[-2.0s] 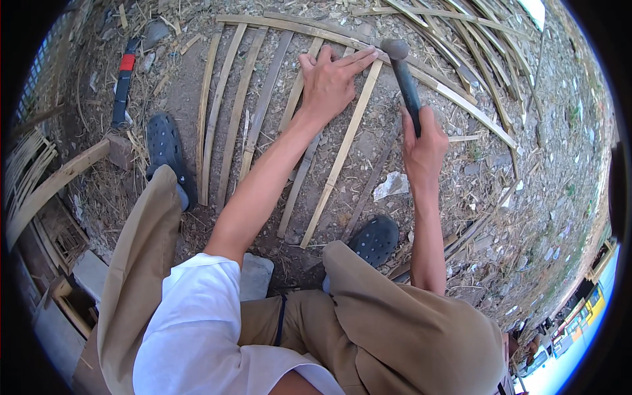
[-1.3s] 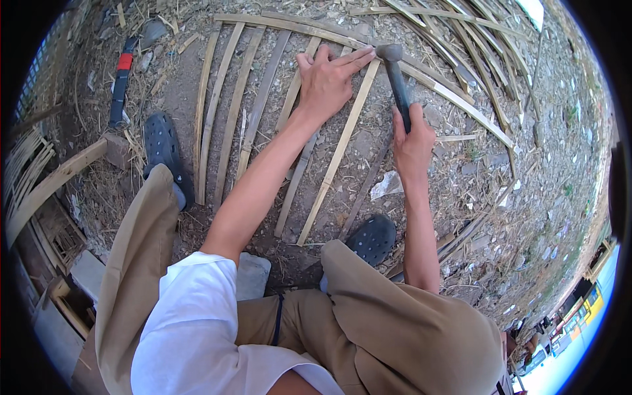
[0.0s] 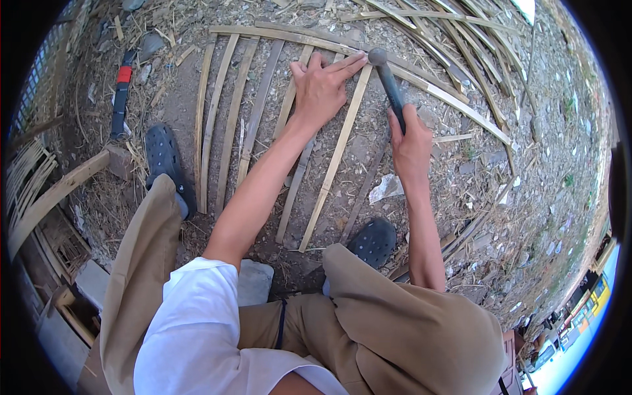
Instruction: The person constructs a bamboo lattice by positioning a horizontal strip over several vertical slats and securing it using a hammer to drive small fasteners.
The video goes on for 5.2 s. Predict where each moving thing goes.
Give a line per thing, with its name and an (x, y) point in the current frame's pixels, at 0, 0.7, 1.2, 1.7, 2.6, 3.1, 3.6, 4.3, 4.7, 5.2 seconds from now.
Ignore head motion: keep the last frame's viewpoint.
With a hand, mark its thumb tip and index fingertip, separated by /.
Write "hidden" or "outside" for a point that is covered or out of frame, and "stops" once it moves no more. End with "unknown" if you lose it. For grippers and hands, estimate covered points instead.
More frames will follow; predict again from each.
hammer with dark blue-green handle: (391, 87) (400, 88) (400, 91) (407, 93) (388, 92) (388, 91) (390, 90) (391, 91) (396, 90) (396, 87)

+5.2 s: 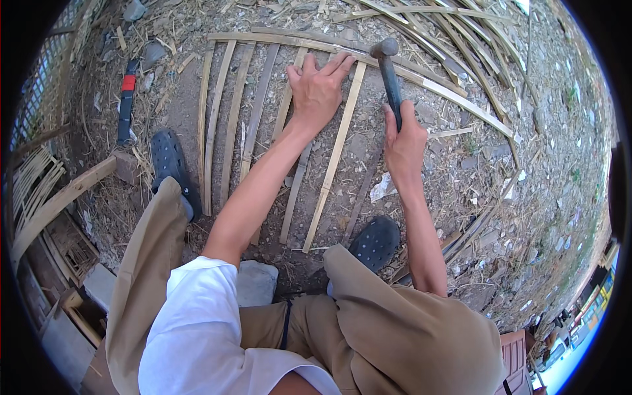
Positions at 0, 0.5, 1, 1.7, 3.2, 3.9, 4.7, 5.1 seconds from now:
hammer with dark blue-green handle: (391, 84) (384, 85) (382, 86) (379, 89) (381, 79) (379, 83) (368, 85) (380, 82)
right hand: (386, 111)/(396, 115) (383, 112)/(392, 115) (383, 115)/(392, 120) (377, 115)/(387, 121) (383, 108)/(390, 110) (380, 114)/(387, 115) (370, 113)/(383, 113) (377, 107)/(391, 111)

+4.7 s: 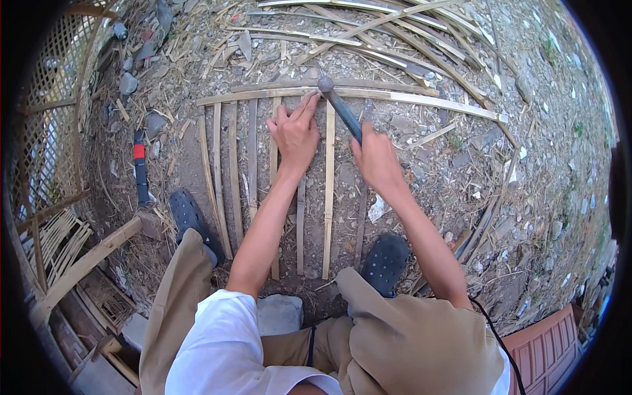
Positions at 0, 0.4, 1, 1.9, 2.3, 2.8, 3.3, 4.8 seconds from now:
hammer with dark blue-green handle: (345, 114) (351, 109) (354, 104) (354, 110) (351, 110) (430, 173) (436, 184) (436, 184)
left hand: (308, 117)/(317, 96) (311, 116)/(320, 95) (310, 117)/(317, 95) (310, 115)/(317, 94) (310, 115)/(316, 94) (307, 112)/(312, 95) (330, 152)/(333, 142) (315, 150)/(319, 143)
right hand: (353, 139)/(365, 135) (355, 133)/(369, 132) (356, 132)/(370, 132) (356, 133)/(371, 135) (358, 134)/(373, 138) (438, 195)/(447, 187) (361, 153)/(363, 147) (359, 157)/(361, 151)

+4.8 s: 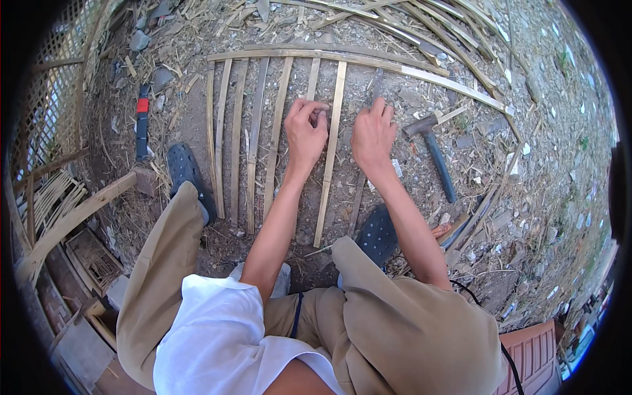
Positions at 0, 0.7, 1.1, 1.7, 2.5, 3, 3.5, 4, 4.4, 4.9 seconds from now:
small metal nail: hidden (383, 120) (365, 89) (372, 67) hidden hidden hidden (379, 67) stops
left hand: (321, 113)/(326, 106) (378, 123)/(381, 113) (362, 96)/(365, 86) (368, 70)/(374, 60) (361, 71)/(374, 60) (359, 76)/(374, 65) (365, 73)/(373, 62) (373, 69)/(376, 61) (372, 65)/(379, 58) (377, 69)/(380, 57)
right hand: (364, 126)/(366, 121) (389, 129)/(386, 120) (399, 120)/(396, 115) (389, 69)/(391, 64) (400, 68)/(404, 66) (401, 67)/(404, 66) (396, 69)/(397, 65) (383, 73)/(389, 57) stops

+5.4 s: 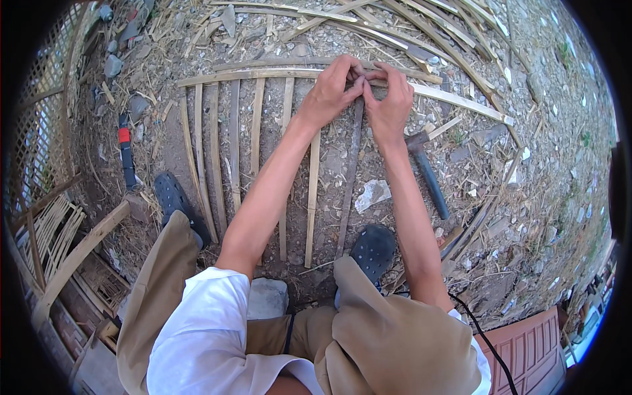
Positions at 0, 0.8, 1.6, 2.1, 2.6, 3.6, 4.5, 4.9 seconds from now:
hammer with dark blue-green handle: (429, 176) (423, 171) (399, 120) (415, 125) (414, 132) (405, 129) (387, 118) (390, 114)
right hand: (365, 82)/(376, 64) (423, 197)/(433, 183) (398, 146)/(408, 141) (408, 149)/(415, 148) (408, 154)/(415, 154) (402, 153)/(411, 150) (390, 140)/(399, 134) (391, 141)/(401, 136)

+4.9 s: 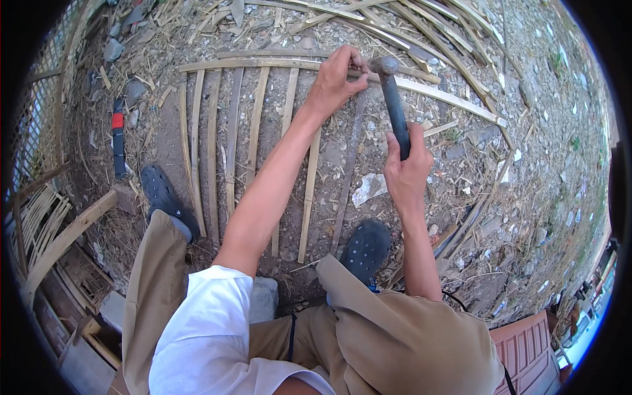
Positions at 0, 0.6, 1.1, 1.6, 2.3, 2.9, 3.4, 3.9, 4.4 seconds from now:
hammer with dark blue-green handle: (394, 105) (398, 107) (392, 106) (387, 109) (398, 110) (435, 69) (419, 116) (405, 162) (402, 160)
pale grey stone block: (261, 299) (261, 299) (261, 299) (261, 299) (261, 299) (261, 299) (261, 299) (245, 298) (266, 298)
left hand: (367, 78)/(355, 63) (366, 79)/(355, 65) (366, 78)/(354, 62) (365, 77)/(353, 63) (362, 77)/(351, 64) (331, 84)/(358, 71) (278, 241)/(296, 238) (238, 282)/(273, 312) (258, 277)/(300, 302)
right hand: (390, 135)/(400, 130) (393, 137)/(403, 135) (390, 135)/(399, 133) (386, 137)/(395, 139) (393, 140)/(402, 138) (418, 78)/(423, 81) (405, 133)/(409, 134) (387, 181)/(393, 178) (385, 183)/(391, 181)

